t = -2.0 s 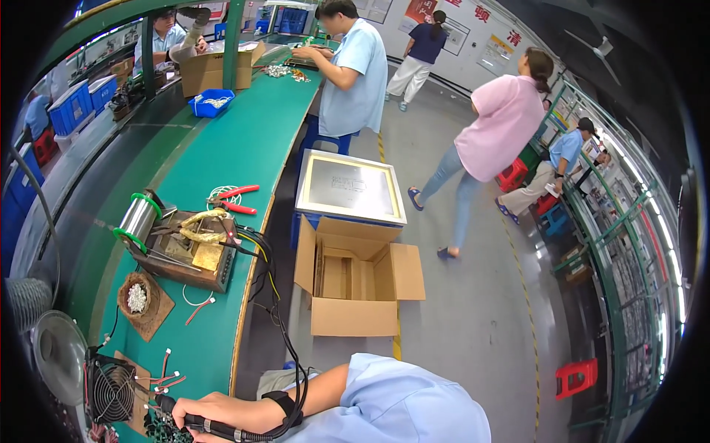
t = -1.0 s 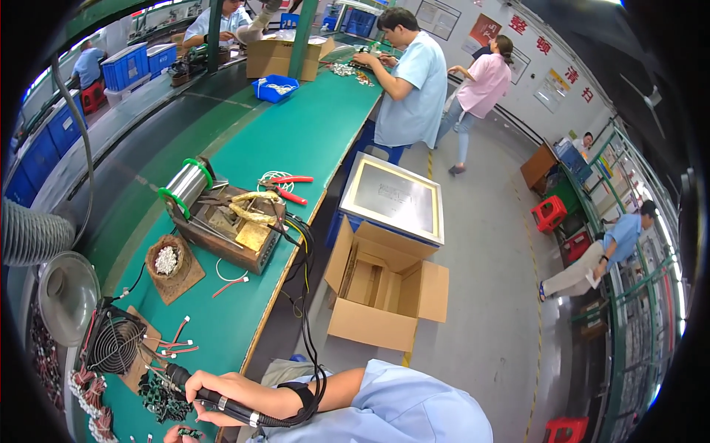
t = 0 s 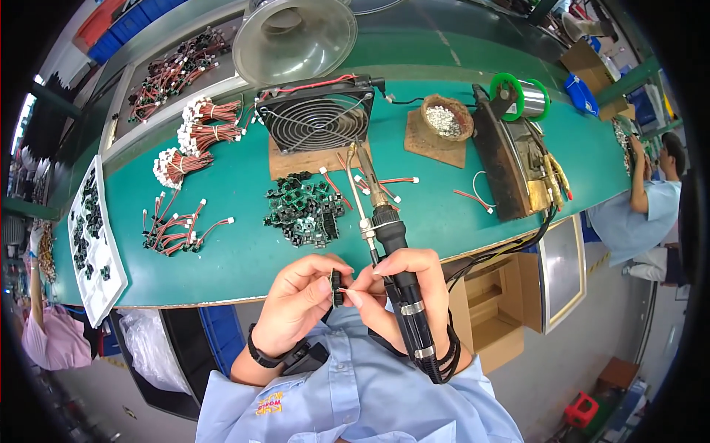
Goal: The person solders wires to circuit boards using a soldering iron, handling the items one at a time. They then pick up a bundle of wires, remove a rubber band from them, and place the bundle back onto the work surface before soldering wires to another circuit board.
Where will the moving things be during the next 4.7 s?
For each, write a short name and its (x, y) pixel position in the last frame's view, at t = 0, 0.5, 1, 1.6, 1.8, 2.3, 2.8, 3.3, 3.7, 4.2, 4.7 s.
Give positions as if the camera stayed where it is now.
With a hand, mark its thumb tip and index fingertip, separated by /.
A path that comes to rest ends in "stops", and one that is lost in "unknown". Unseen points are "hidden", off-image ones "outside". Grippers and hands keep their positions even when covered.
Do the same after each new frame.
black soldering iron: (399, 264) (394, 263) (394, 263) (396, 263) (396, 262) (397, 261) (398, 259) (401, 261) (423, 251) (407, 319) (402, 319)
small green circuit board: (336, 288) (338, 289) (339, 289) (341, 290) (342, 291) (346, 291) (346, 294) (350, 298) (348, 293) (330, 259) (329, 259)
red and black wire with white plug: (351, 291) (348, 292) (349, 292) (354, 292) (354, 292) (358, 292) (359, 294) (367, 293) (370, 283) (362, 231) (358, 229)
left hand: (323, 283)/(345, 269) (327, 282)/(342, 270) (332, 283)/(341, 270) (334, 283)/(340, 274) (334, 284)/(340, 275) (339, 284)/(347, 275) (337, 288)/(342, 278) (342, 299)/(343, 284) (341, 286)/(339, 277) (328, 262)/(315, 254) (330, 263)/(315, 256)
right hand: (355, 294)/(381, 264) (353, 298)/(377, 268) (352, 298)/(376, 270) (351, 298)/(374, 269) (353, 298)/(375, 267) (357, 296)/(383, 266) (360, 294)/(384, 264) (364, 296)/(386, 266) (379, 286)/(406, 252) (395, 345)/(411, 318) (392, 344)/(401, 323)

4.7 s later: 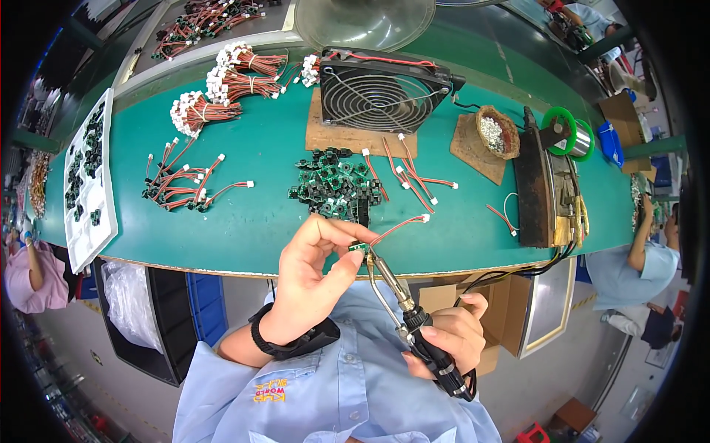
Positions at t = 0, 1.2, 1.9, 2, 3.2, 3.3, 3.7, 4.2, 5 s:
black soldering iron: (417, 326) (418, 328) (506, 243) (499, 277) (423, 320) (424, 321) (423, 322) (456, 317) (445, 212)
small green circuit board: (359, 251) hidden (364, 263) (360, 253) (364, 253) (365, 253) (364, 252) (365, 256) (330, 268)
red and black wire with white plug: (397, 226) hidden (412, 248) (403, 231) (400, 224) (401, 224) (401, 223) (403, 230) (368, 249)
right hand: (400, 348)/(420, 330) (398, 356)/(425, 331) (483, 236)/(513, 216) (472, 294)/(511, 266) (407, 347)/(426, 326) (406, 347)/(427, 326) (406, 352)/(429, 326) (442, 335)/(469, 300) (431, 228)/(435, 207)

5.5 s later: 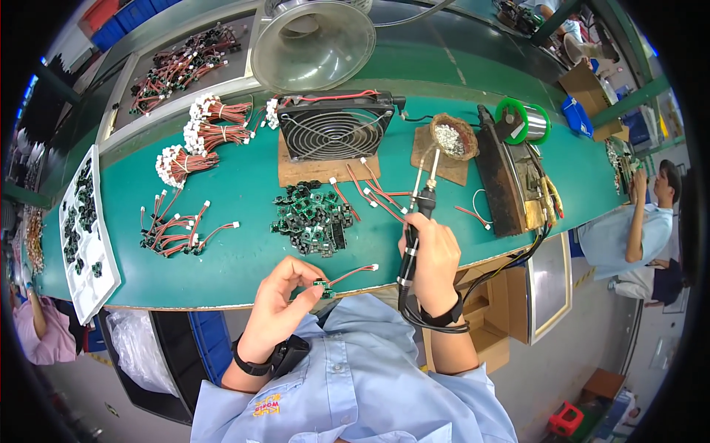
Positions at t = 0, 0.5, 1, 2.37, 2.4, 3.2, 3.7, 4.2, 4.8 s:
black soldering iron: (419, 219) (404, 220) (437, 240) (436, 265) (435, 267) (406, 278) (406, 278) (409, 277) (412, 274)
small green circuit board: (324, 288) (315, 287) (349, 304) (356, 290) (356, 292) stops
red and black wire with white plug: (353, 271) (347, 273) hidden (387, 263) (388, 266) (379, 286) stops
red and black wire with white plug: (385, 207) (388, 237) (391, 272) hidden hidden (387, 315) (391, 314) (396, 314) (399, 307)
left hand: (318, 290)/(314, 283) (313, 289)/(308, 281) (346, 302)/(346, 293) (352, 297)/(348, 278) (352, 296)/(349, 277) (342, 287)/(367, 285) (343, 287)/(367, 283) (346, 288)/(366, 283) (348, 293)/(357, 279)
right hand: (412, 233)/(408, 218) (406, 236)/(403, 220) (399, 255)/(428, 244) (399, 300)/(430, 256) (397, 301)/(429, 257) (364, 319)/(399, 282) (367, 321)/(397, 285) (369, 320)/(396, 280) (374, 315)/(402, 275)

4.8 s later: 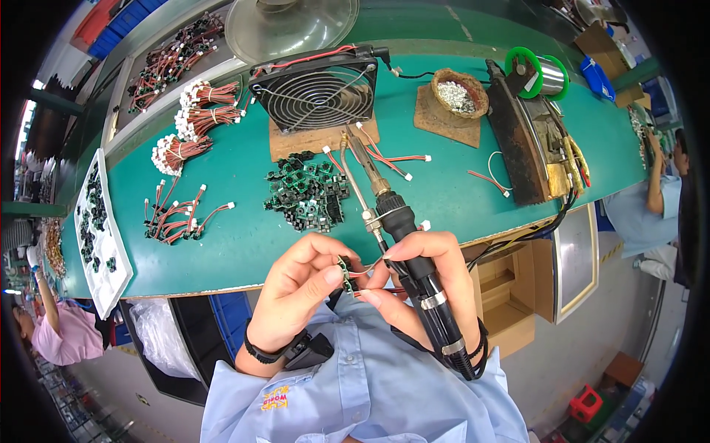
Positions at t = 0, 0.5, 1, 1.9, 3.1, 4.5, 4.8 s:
black soldering iron: (408, 249) (427, 239) (419, 308) (414, 313) (423, 320) (437, 230) (434, 258)
small green circuit board: (346, 276) (347, 276) (317, 240) hidden (320, 241) (195, 235) (195, 235)
red and black wire with white plug: (377, 261) (380, 246) (317, 208) hidden (321, 212) hidden hidden
red and black wire with white plug: (385, 290) (392, 281) (354, 215) hidden (358, 217) (212, 212) (212, 212)
red and black wire with white plug: hidden hidden (372, 163) (372, 163) (372, 163) (365, 230) (354, 278)
left hand: (335, 272)/(349, 256) (336, 272)/(340, 262) (308, 243)/(306, 241) unknown
right hand: (367, 297)/(394, 251) (379, 286)/(411, 239) (402, 345)/(422, 305) (403, 343)/(409, 319) (414, 350)/(430, 316) (413, 246)/(424, 235) (398, 277)/(414, 270)

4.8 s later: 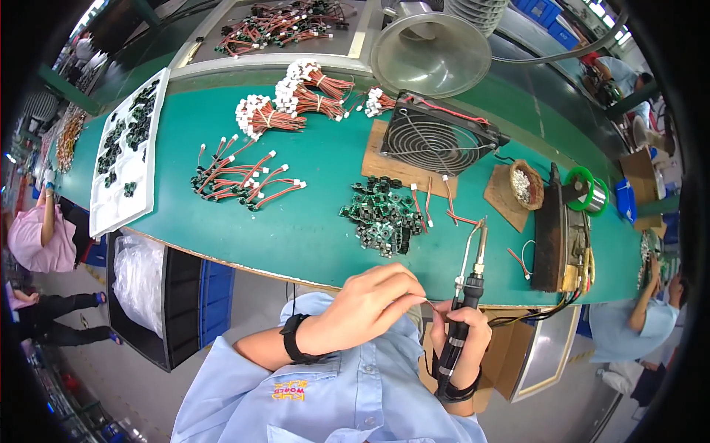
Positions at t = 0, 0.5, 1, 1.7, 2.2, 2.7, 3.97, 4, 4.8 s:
black soldering iron: (466, 307) (478, 292) (486, 295) (465, 298) (462, 301) (463, 302) (462, 301) (462, 301) (492, 310)
small green circuit board: hidden hidden (359, 253) (403, 324) (402, 324) (401, 324) (408, 324) (408, 324) (398, 283)
red and black wire with white plug: (430, 305) (449, 292) (461, 304) (459, 326) (461, 325) (464, 326) (466, 323) (466, 322) (452, 270)
left hand: (415, 305)/(423, 293) (342, 222)/(339, 205) (343, 258)/(345, 242) (401, 316)/(402, 305) (404, 313)/(401, 307) (396, 315)/(404, 306) (408, 318)/(407, 307) (407, 318)/(407, 307) (395, 283)/(389, 271)
right hand: (428, 314)/(449, 312) (439, 299)/(468, 294) (441, 307)/(478, 297) (415, 329)/(456, 310) (408, 332)/(448, 317) (411, 331)/(446, 316) (416, 330)/(449, 309) (417, 330)/(449, 309) (448, 343)/(494, 308)

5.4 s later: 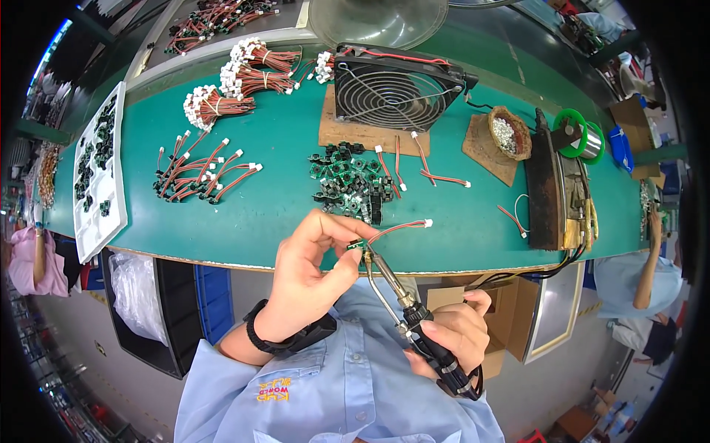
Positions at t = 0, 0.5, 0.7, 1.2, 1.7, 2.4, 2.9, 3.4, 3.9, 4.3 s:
black soldering iron: (418, 321) (420, 323) (421, 324) (421, 322) (422, 325) (493, 258) (493, 230) (510, 249) (575, 198) (569, 165)
small green circuit board: (358, 247) (359, 249) (359, 250) (361, 249) (362, 249) (326, 244) (318, 251) (263, 212) stops
red and black wire with white plug: (399, 226) (399, 226) (399, 226) (402, 227) (402, 226) (366, 219) (356, 234) (295, 204) stops
banded bundle of red wires with white plugs: (216, 106) (216, 106) (216, 106) (216, 106) (216, 106) (216, 106) (216, 106) (216, 106) (206, 120) (207, 108)
left hand: (359, 251)/(350, 241) (359, 254)/(351, 243) (359, 256)/(352, 244) (361, 256)/(353, 244) (359, 254)/(353, 243) (314, 242)/(313, 235) (308, 251)/(307, 239) (214, 196)/(209, 172) (213, 121)/(211, 93) (200, 123)/(196, 106)
right hand: (405, 345)/(419, 326) (406, 347)/(424, 324) (408, 347)/(425, 325) (408, 347)/(425, 324) (408, 351)/(426, 326) (460, 255)/(484, 237) (467, 229)/(492, 216) (487, 251)/(509, 233) (580, 231)/(570, 207) (580, 181)/(566, 161)

